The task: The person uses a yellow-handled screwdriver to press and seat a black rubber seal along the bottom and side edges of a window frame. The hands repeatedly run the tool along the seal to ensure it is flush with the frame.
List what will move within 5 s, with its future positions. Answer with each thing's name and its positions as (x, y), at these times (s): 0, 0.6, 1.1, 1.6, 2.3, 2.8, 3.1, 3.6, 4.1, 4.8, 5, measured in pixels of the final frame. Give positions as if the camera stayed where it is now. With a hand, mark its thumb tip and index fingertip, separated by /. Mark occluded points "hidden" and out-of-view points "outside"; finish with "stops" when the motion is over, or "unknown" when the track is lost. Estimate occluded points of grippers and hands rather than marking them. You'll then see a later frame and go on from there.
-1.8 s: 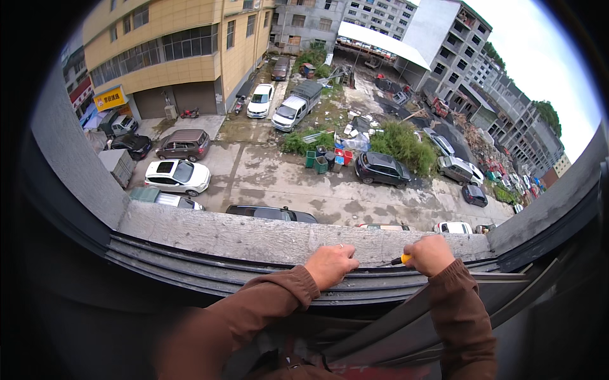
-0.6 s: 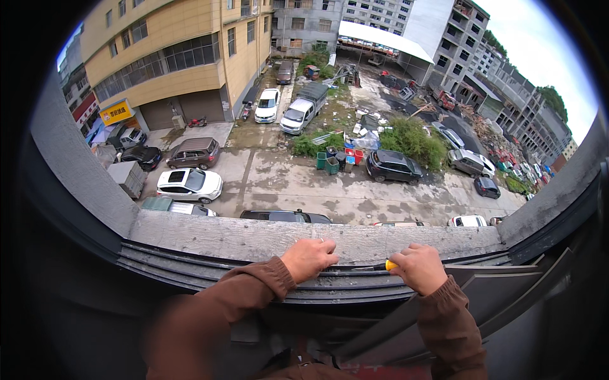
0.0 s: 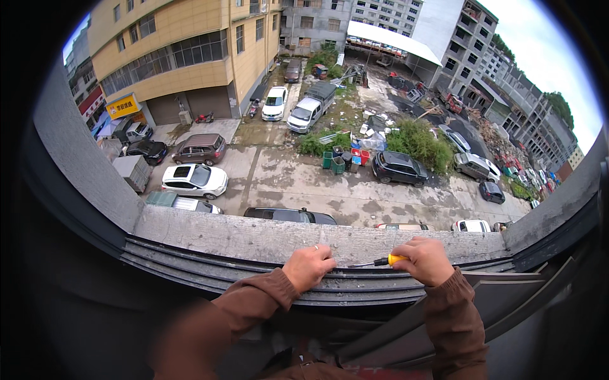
yellow-handled screwdriver: (392, 259) (348, 267) (363, 254) (348, 250) (344, 249) (358, 255) (352, 256) (354, 261) (373, 262) (378, 271) (377, 268)
left hand: (329, 270)/(332, 265) (301, 292)/(307, 286) (304, 296)/(309, 286) (307, 300)/(311, 292) (307, 300)/(311, 293) (306, 301)/(310, 292) (305, 301)/(310, 292) (306, 301)/(309, 289) (308, 290)/(311, 281) (324, 281)/(324, 274) (324, 281)/(325, 275)
right hand: (394, 268)/(396, 258) (361, 276)/(361, 260) (398, 244)/(402, 235) (354, 256)/(375, 263) (355, 250)/(373, 245) (371, 254)/(382, 254) (372, 252)/(385, 251) (365, 263)/(376, 261) (407, 245)/(405, 248) (386, 272)/(394, 271) (385, 274)/(391, 267)

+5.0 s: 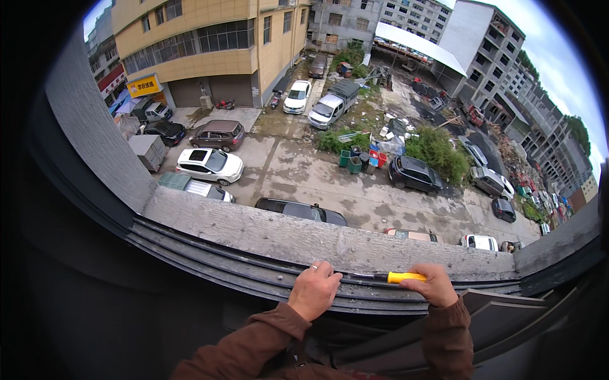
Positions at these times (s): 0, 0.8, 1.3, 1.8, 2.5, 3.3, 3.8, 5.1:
yellow-handled screwdriver: (392, 277) (384, 281) (393, 278) (383, 276) (378, 276) (351, 284) (384, 290) (383, 289)
left hand: (338, 285)/(339, 278) (338, 282)/(336, 272) (337, 275)/(333, 260) (342, 282)/(340, 266) (339, 280)/(338, 268) (338, 276)/(339, 264) (341, 275)/(342, 264) (331, 265)/(328, 251)
right hand: (400, 284)/(406, 278) (390, 285)/(401, 283) (398, 284)/(412, 277) (379, 286)/(393, 278) (374, 285)/(389, 279) (351, 296)/(354, 297) (384, 297)/(389, 290) (382, 298)/(391, 287)

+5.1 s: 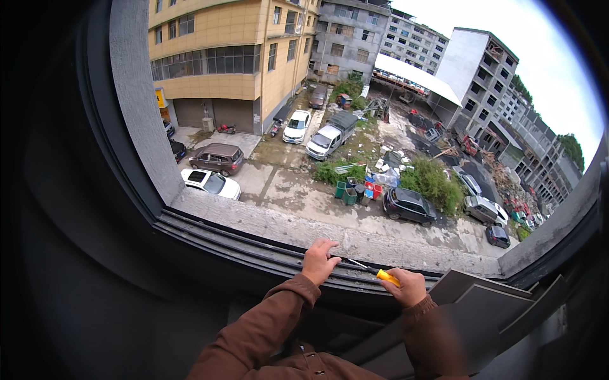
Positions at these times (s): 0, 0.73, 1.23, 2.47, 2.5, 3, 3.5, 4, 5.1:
yellow-handled screwdriver: (382, 275) (385, 300) (381, 272) (374, 270) (372, 271) (372, 261) (373, 275) (363, 259) (341, 239)
left hand: (339, 259)/(337, 246) (335, 239)/(339, 239) (340, 264)/(339, 263) (331, 260)/(335, 258) (330, 260)/(334, 258) (331, 263)/(330, 261) (334, 262)/(334, 261) (322, 263)/(325, 254) (318, 269)/(319, 260)
right hand: (381, 282)/(388, 274) (386, 308)/(392, 300) (383, 280)/(390, 274) (376, 274)/(378, 270) (377, 274)/(378, 270) (377, 265)/(380, 259) (375, 281)/(379, 278) (368, 261)/(377, 254) (350, 222)/(357, 233)

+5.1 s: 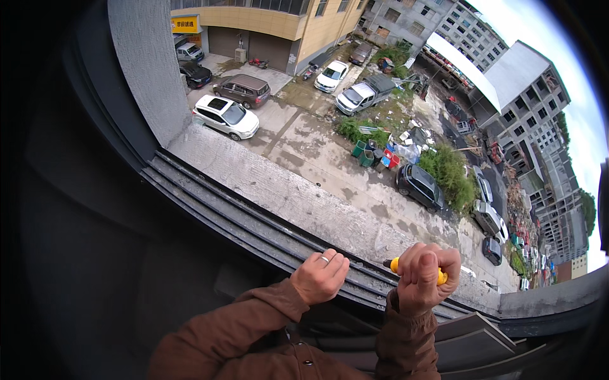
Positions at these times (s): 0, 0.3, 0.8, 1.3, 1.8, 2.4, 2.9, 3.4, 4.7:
yellow-handled screwdriver: (397, 266) (387, 261) (381, 264) (384, 265) (412, 271) (402, 262) (398, 262) (410, 264) (421, 289)
left hand: (341, 271)/(346, 261) (341, 271)/(345, 261) (343, 272)/(347, 262) (343, 270)/(347, 260) (339, 271)/(344, 261) (342, 272)/(346, 262) (340, 272)/(345, 261) (340, 275)/(344, 263) (370, 271)/(369, 269)
right hand: (417, 249)/(419, 264) (411, 243)/(413, 258) (402, 246)/(406, 261) (402, 244)/(407, 257) (441, 260)/(441, 272) (391, 242)/(394, 255) (420, 240)/(423, 255) (408, 244)/(410, 258) (448, 277)/(445, 287)

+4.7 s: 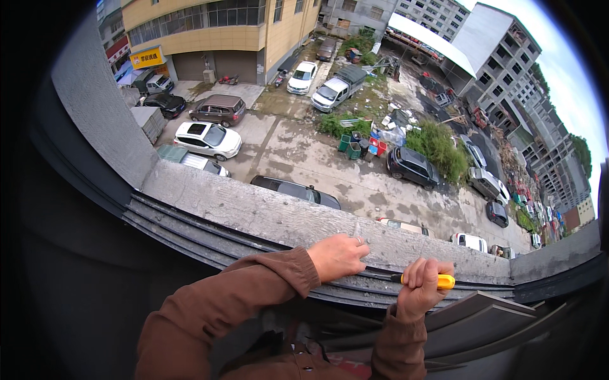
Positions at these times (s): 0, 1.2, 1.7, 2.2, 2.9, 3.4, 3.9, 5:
yellow-handled screwdriver: (404, 279) (388, 270) (380, 268) (386, 267) (377, 270) (382, 268) (377, 267) (374, 267)
left hand: (352, 268)/(351, 266) (332, 270)/(334, 268) (334, 268)/(338, 264) (331, 264)/(332, 262) (334, 266)/(332, 261) (333, 267)/(330, 257) (334, 265)/(329, 262) (330, 265)/(327, 261)
right hand: (432, 262)/(432, 272) (398, 274)/(402, 270) (381, 277)/(393, 268) (389, 273)/(402, 268) (378, 279)/(390, 270) (383, 277)/(395, 269) (379, 275)/(389, 269) (376, 274)/(380, 267)

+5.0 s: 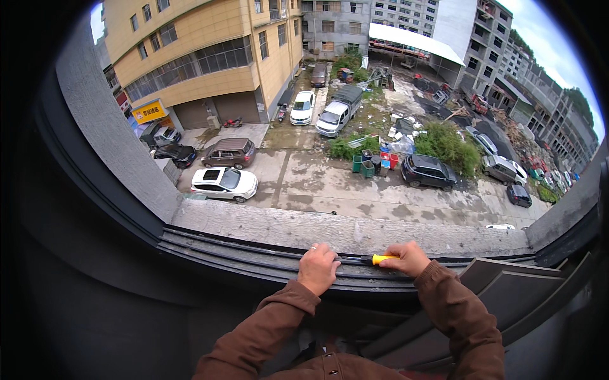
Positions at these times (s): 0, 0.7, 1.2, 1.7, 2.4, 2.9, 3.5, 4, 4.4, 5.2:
yellow-handled screwdriver: (378, 259) (376, 260) (376, 262) (379, 261) (355, 249) (334, 243) (334, 249) (336, 247) (361, 248) (387, 239)
left hand: (338, 263)/(334, 260) (339, 261)/(336, 258) (339, 263)/(336, 260) (341, 261)/(339, 258) (323, 260)/(323, 254) (326, 266)/(327, 258) (327, 267)/(326, 262) (326, 268)/(327, 260) (327, 264)/(327, 258) (328, 252)/(329, 242)
right hand: (380, 264)/(384, 259) (378, 266)/(385, 259) (381, 260)/(385, 266) (383, 266)/(389, 260) (358, 239)/(360, 234) (338, 225)/(348, 231) (339, 230)/(349, 238) (338, 231)/(347, 238) (381, 233)/(383, 235) (407, 238)/(401, 241)

